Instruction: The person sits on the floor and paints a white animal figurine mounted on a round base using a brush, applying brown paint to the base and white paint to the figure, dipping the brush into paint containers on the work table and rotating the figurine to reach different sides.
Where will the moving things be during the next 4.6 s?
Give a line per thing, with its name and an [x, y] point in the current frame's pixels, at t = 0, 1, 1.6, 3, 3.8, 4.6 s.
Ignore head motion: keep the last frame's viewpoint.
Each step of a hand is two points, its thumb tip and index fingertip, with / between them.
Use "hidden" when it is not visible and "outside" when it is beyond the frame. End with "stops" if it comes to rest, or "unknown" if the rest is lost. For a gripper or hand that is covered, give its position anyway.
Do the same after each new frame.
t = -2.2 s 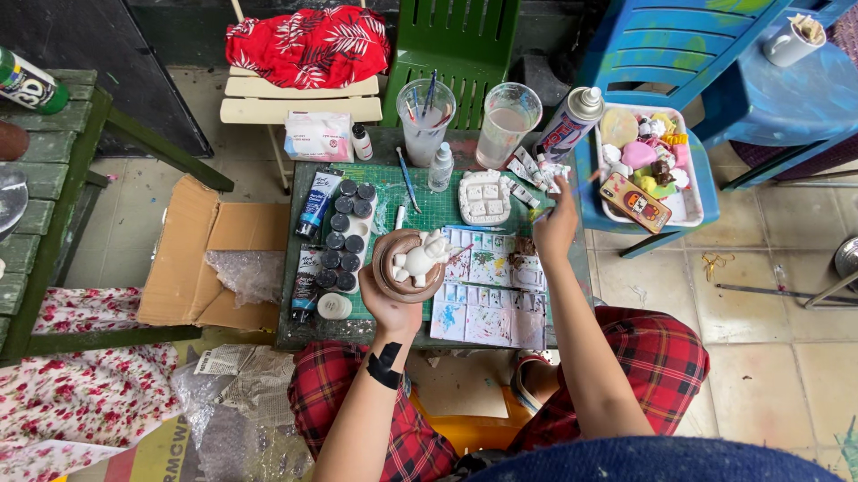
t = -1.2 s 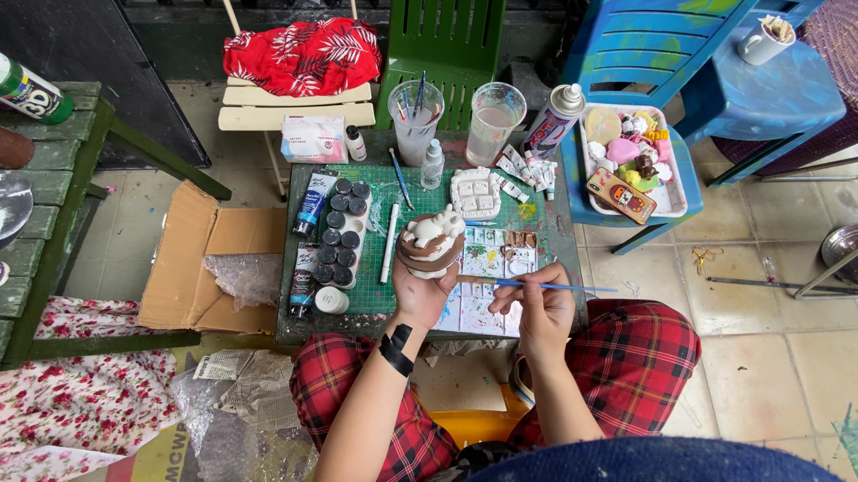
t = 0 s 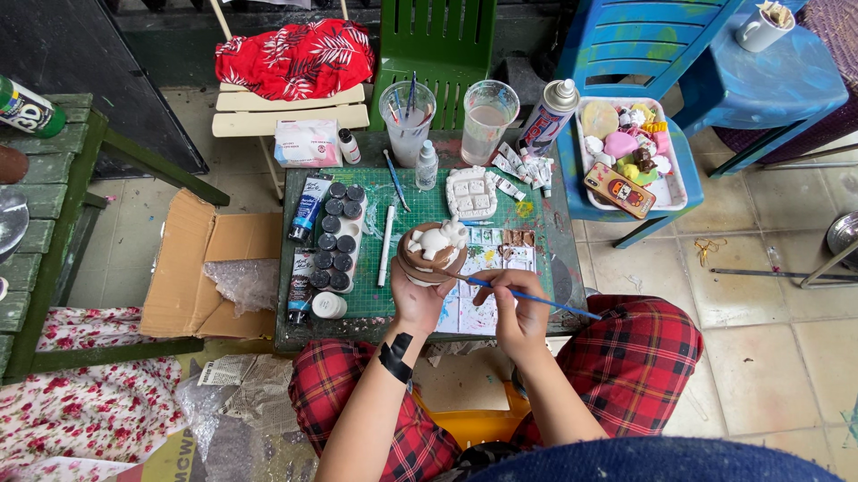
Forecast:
white animal figurine on round brown base: [433, 252] [431, 260] [430, 265] [372, 224] [411, 221] [425, 239]
blue-handled paintbrush: [526, 295] [530, 313] [537, 294] [527, 109] [548, 173] [530, 291]
left hand: [392, 247]/[436, 232] [398, 256]/[429, 237] [392, 259]/[422, 240] [360, 237]/[385, 222] [437, 248]/[397, 213] [449, 259]/[408, 230]
right hand: [501, 285]/[502, 281] [509, 292]/[502, 290] [519, 285]/[508, 281] [526, 98]/[530, 98] [564, 179]/[561, 167] [509, 281]/[508, 278]

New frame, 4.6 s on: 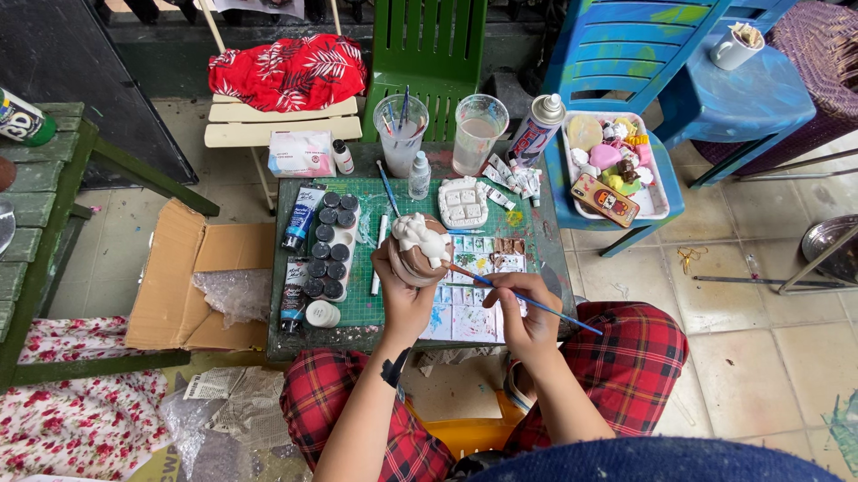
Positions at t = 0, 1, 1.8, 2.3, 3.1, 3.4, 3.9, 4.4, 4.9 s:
blue-handled paintbrush: [521, 297] [509, 315] [499, 327] [503, 326] [524, 312] [528, 306] [510, 310] [512, 324] [555, 317]
left hand: [442, 267]/[402, 239] [443, 274]/[399, 239] [440, 275]/[392, 242] [441, 276]/[393, 243] [442, 273]/[396, 246] [439, 266]/[393, 242] [442, 265]/[395, 252] [440, 264]/[395, 255] [436, 262]/[392, 245]
right hand: [502, 288]/[501, 285] [492, 300]/[490, 298] [475, 308]/[474, 306] [476, 306]/[476, 305] [506, 299]/[497, 297] [505, 294]/[500, 291] [486, 289]/[483, 292] [486, 300]/[483, 302] [537, 302]/[528, 295]

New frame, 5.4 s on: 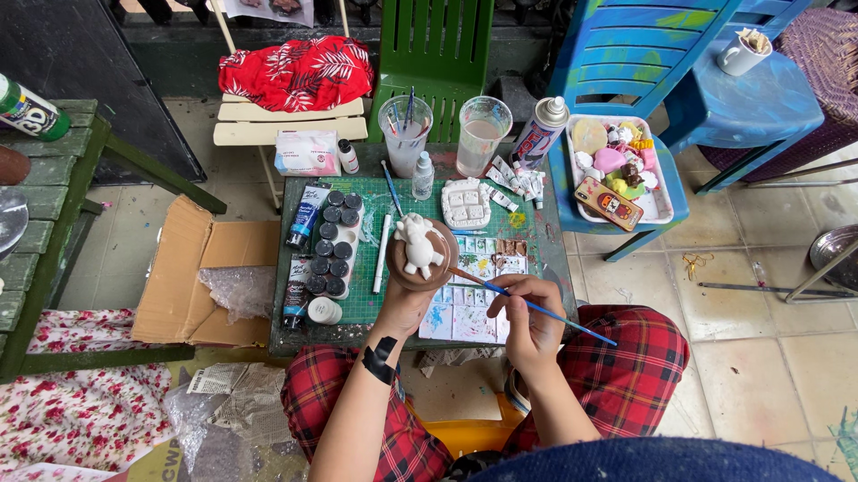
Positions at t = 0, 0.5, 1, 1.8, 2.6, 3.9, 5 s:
white animal figurine on round brown base: [421, 250] [427, 250] [426, 245] [442, 261] [425, 256] [373, 248] [393, 249]
blue-handled paintbrush: [531, 305] [525, 310] [537, 294] [558, 295] [591, 235] [546, 283] [555, 282]
left hand: [447, 276]/[425, 229] [449, 274]/[430, 230] [440, 277]/[445, 258] [434, 293]/[455, 274] [401, 272]/[434, 264] [346, 256]/[381, 250] [366, 248]/[409, 235]
right hand: [514, 297]/[516, 292] [505, 297]/[505, 293] [522, 290]/[519, 286] [541, 283]/[539, 277] [578, 226]/[586, 226] [536, 272]/[535, 269] [541, 272]/[542, 272]

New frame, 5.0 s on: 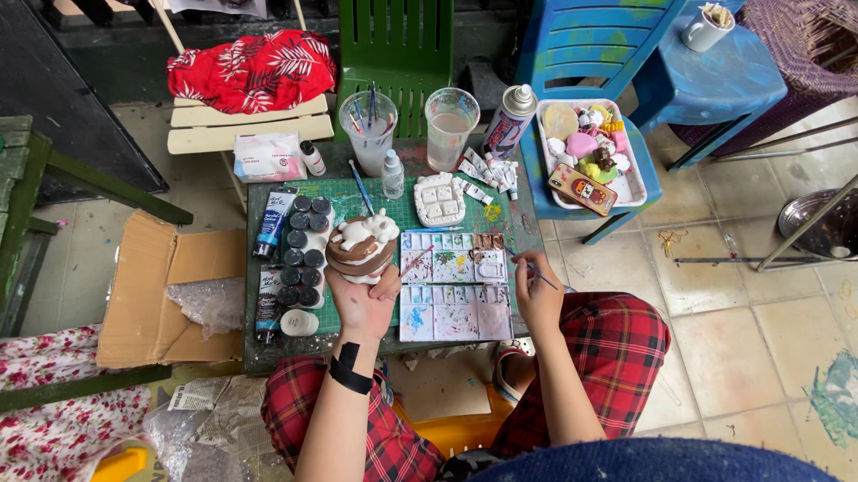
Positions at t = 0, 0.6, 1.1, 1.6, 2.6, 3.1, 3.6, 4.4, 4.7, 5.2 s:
white animal figurine on round brown base: [362, 249] [393, 254] [395, 254] [396, 257] [388, 265] [392, 266] [380, 257] [435, 258] [445, 273] [436, 289]
blue-handled paintbrush: [532, 269] [479, 318] [480, 321] [481, 312] [463, 335] [474, 331] [509, 314] [550, 291] [558, 312] [527, 334]
left hand: [334, 249]/[377, 234] [359, 257]/[400, 239] [359, 257]/[400, 238] [359, 259]/[401, 239] [360, 251]/[407, 265] [364, 255]/[409, 261] [375, 254]/[391, 266] [428, 284]/[405, 262] [440, 302]/[428, 300] [437, 312]/[431, 323]
right hand: [517, 260]/[518, 259] [463, 304]/[464, 300] [468, 305]/[461, 300] [471, 297]/[466, 292] [452, 318]/[449, 316] [456, 314]/[454, 314] [500, 311]/[501, 304] [546, 286]/[549, 282] [543, 301]/[554, 297] [510, 319]/[519, 315]

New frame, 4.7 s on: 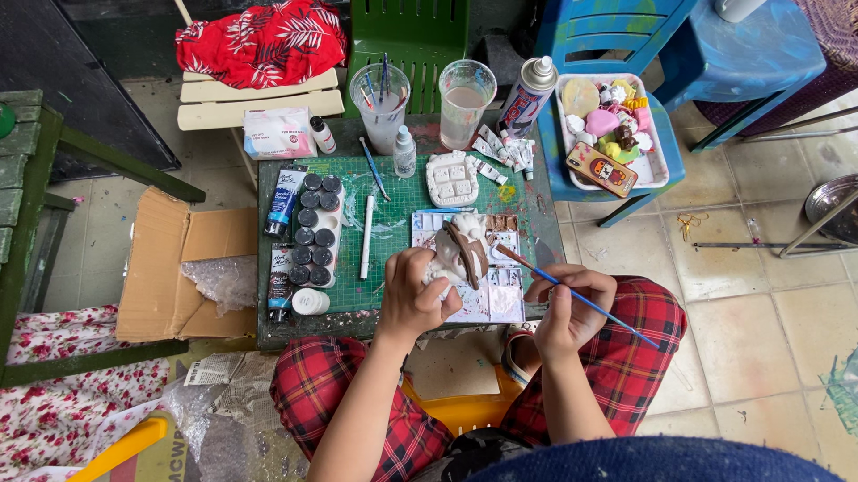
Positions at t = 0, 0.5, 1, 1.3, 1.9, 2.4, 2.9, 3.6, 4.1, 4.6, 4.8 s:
white animal figurine on round brown base: [459, 253] [448, 269] [436, 266] [431, 272] [434, 275] [433, 278] [432, 278] [366, 231] [380, 214] [407, 230] [409, 230]
blue-handled paintbrush: [575, 295] [543, 317] [540, 315] [540, 309] [537, 321] [541, 308] [587, 301] [491, 82] [502, 218] [495, 270] [511, 283]
left hand: [453, 283]/[441, 280] [449, 293]/[443, 304] [438, 292]/[440, 305] [436, 295]/[432, 309] [439, 301]/[437, 317] [438, 303]/[436, 320] [440, 313]/[428, 317] [347, 234]/[360, 215] [371, 250]/[356, 236] [412, 264]/[389, 256] [413, 264]/[391, 259]
right hand: [560, 284]/[572, 280] [525, 301]/[534, 298] [517, 297]/[523, 294] [523, 297]/[532, 292] [512, 304]/[517, 300] [514, 299]/[520, 292] [561, 282]/[570, 278] [477, 79]/[485, 77] [508, 215]/[506, 214] [483, 258]/[482, 255] [497, 268]/[494, 264]

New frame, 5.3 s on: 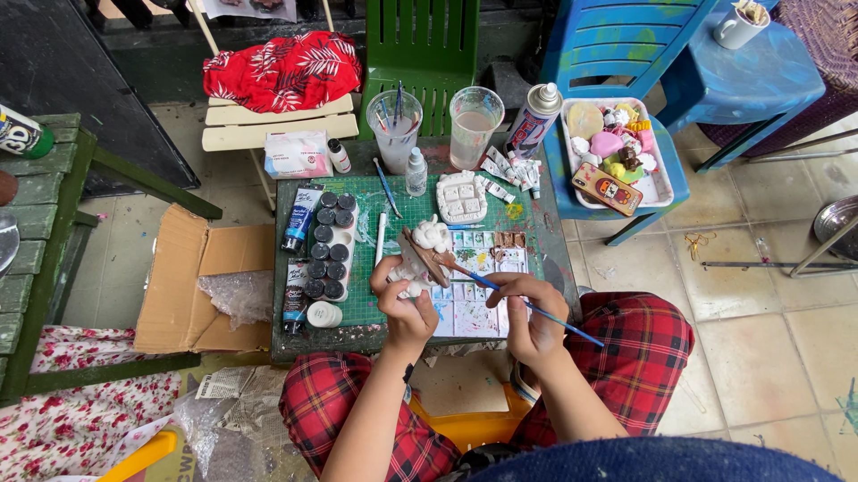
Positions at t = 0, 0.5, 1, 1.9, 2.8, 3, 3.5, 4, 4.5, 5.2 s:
white animal figurine on round brown base: [424, 254] [431, 254] [411, 259] [414, 261] [412, 262] [412, 266] [413, 263] [409, 265] stops
blue-handled paintbrush: [524, 303] [545, 310] [549, 300] [502, 318] [501, 322] [504, 305] [514, 300] [498, 330] [491, 335] [530, 326]
left hand: [422, 288]/[402, 280] [415, 288]/[399, 273] [375, 260]/[403, 236] [392, 258]/[410, 239] [390, 260]/[405, 239] [389, 264]/[405, 243] [389, 262]/[403, 241] [387, 266]/[393, 247] stops
right hand: [513, 297]/[510, 292] [543, 305]/[539, 300] [556, 297]/[548, 294] [495, 310]/[487, 306] [498, 320]/[484, 315] [496, 302]/[486, 300] [514, 298]/[502, 296] [489, 318]/[484, 316] [479, 320]/[474, 319] [523, 315]/[511, 310]

